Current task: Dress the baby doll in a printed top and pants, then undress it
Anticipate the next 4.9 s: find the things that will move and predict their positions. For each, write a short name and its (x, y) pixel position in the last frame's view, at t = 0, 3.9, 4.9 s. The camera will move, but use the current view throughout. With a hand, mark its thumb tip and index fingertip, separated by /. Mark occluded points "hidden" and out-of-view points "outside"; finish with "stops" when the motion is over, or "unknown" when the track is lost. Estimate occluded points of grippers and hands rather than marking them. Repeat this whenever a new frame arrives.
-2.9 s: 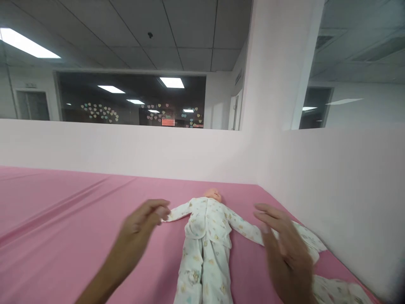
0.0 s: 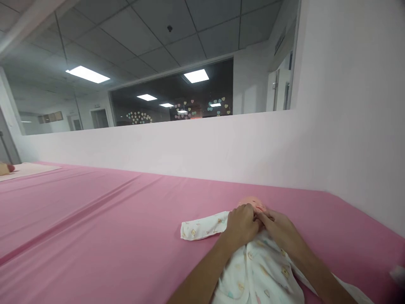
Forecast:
left hand: (258, 218)/(254, 218) (217, 175)/(220, 175) (252, 214)/(251, 221)
right hand: (258, 212)/(266, 224) (265, 206)/(267, 213) (257, 213)/(256, 216)

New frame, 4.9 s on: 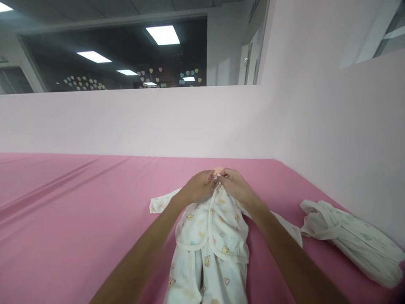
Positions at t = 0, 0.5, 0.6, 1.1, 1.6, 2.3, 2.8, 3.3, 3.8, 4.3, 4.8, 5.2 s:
white printed baby top: (212, 220) (213, 220) (212, 219) (212, 221) (213, 223) (213, 219) (212, 219) (212, 218) (213, 218) (213, 208) (213, 212) (203, 207)
left hand: (216, 179)/(215, 185) (216, 180)/(216, 187) (216, 179)/(216, 186) (207, 189)/(210, 192) (210, 196)/(214, 200) (213, 190)/(212, 195) (203, 191)/(202, 190) (201, 202)/(199, 202) (208, 203)/(206, 205) (207, 185)/(208, 194) (207, 189)/(207, 197) (196, 186)/(198, 193)
right hand: (221, 178)/(220, 181) (221, 182)/(223, 183) (221, 185)/(226, 186) (211, 190)/(222, 196) (225, 196)/(226, 198) (222, 187)/(228, 192) (215, 195)/(227, 201) (217, 204)/(223, 207) (226, 202)/(224, 207) (224, 189)/(231, 191) (220, 196)/(231, 194) (231, 184)/(236, 187)

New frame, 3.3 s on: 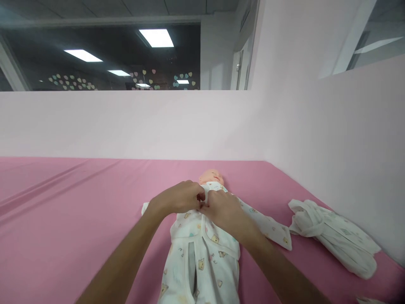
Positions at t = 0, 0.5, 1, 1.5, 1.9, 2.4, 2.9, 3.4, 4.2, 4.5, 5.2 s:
baby doll: (204, 235) (204, 235) (204, 235) (204, 235) (204, 235) (204, 235) (202, 226) (200, 221) (205, 216) (202, 218) (207, 221)
white printed baby top: (205, 220) (206, 220) (206, 210) (206, 214) (197, 209) (237, 210) (173, 213) (171, 215) (185, 215) (199, 214) (240, 212)
left hand: (194, 204)/(192, 204) (201, 205)/(199, 207) (199, 187)/(201, 196) (200, 191)/(200, 199) (189, 189)/(191, 195) (179, 186)/(180, 184) (179, 188)/(178, 189) (172, 187)/(172, 185) (165, 191)/(161, 198) unknown
right hand: (210, 206)/(215, 209) (219, 203)/(216, 208) (216, 191)/(223, 192) (213, 197)/(223, 195) (223, 185)/(228, 188) (244, 181)/(245, 181) (193, 196)/(191, 189) (181, 208)/(176, 193) (193, 190)/(192, 183) (185, 197)/(184, 185) (259, 201)/(259, 204)

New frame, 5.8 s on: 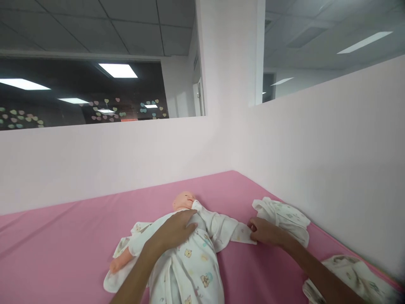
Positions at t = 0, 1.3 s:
white printed baby top: (218, 229) (229, 233)
left hand: (195, 222)/(200, 212) (222, 233)/(225, 222)
right hand: (255, 235)/(251, 232) (237, 223)/(234, 223)

